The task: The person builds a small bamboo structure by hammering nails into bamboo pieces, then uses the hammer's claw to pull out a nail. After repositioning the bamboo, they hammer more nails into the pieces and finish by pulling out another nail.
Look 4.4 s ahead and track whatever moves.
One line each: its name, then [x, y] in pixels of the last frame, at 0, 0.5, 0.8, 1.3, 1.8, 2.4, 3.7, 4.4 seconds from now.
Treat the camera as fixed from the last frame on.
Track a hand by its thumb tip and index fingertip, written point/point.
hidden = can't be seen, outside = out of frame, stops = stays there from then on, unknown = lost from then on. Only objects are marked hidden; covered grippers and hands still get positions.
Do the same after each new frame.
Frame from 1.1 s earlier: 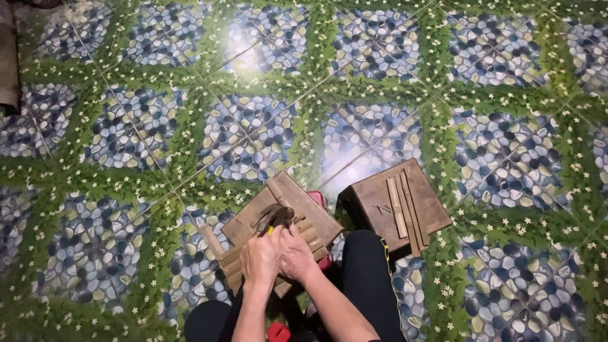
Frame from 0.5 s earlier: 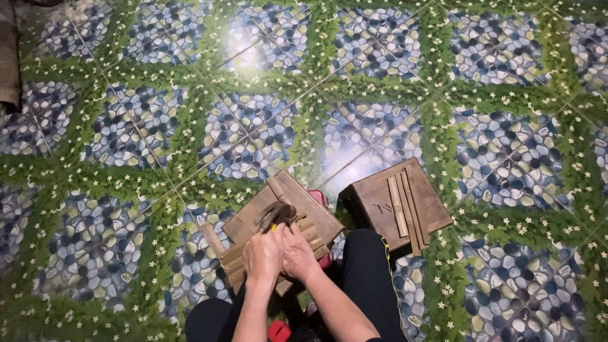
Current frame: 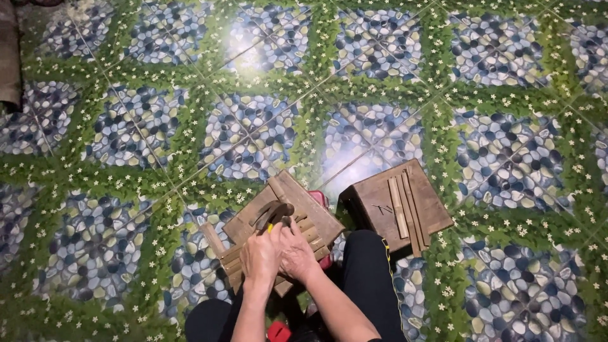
right hand: [270, 246]/[266, 230] [272, 248]/[269, 235] [278, 246]/[278, 241] [277, 246]/[278, 245] [275, 246]/[275, 238] [276, 249]/[277, 241] [273, 245]/[273, 239] [274, 245]/[273, 233]

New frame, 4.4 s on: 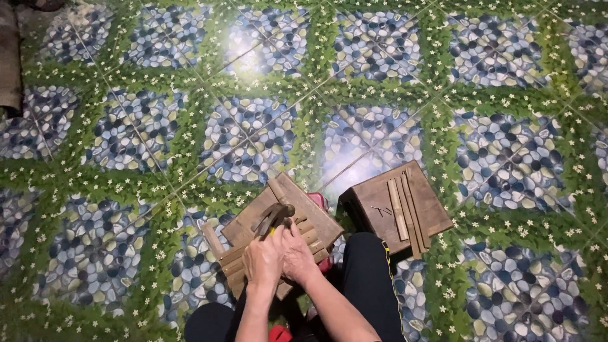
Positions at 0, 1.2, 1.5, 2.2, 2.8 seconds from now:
claw hammer with yellow and black handle: [272, 229] [274, 259] [274, 257] [272, 233] [274, 230]
left hand: [279, 229]/[283, 241] [265, 237]/[278, 271] [268, 238]/[282, 257] [283, 231]/[281, 247] [282, 228]/[281, 248]

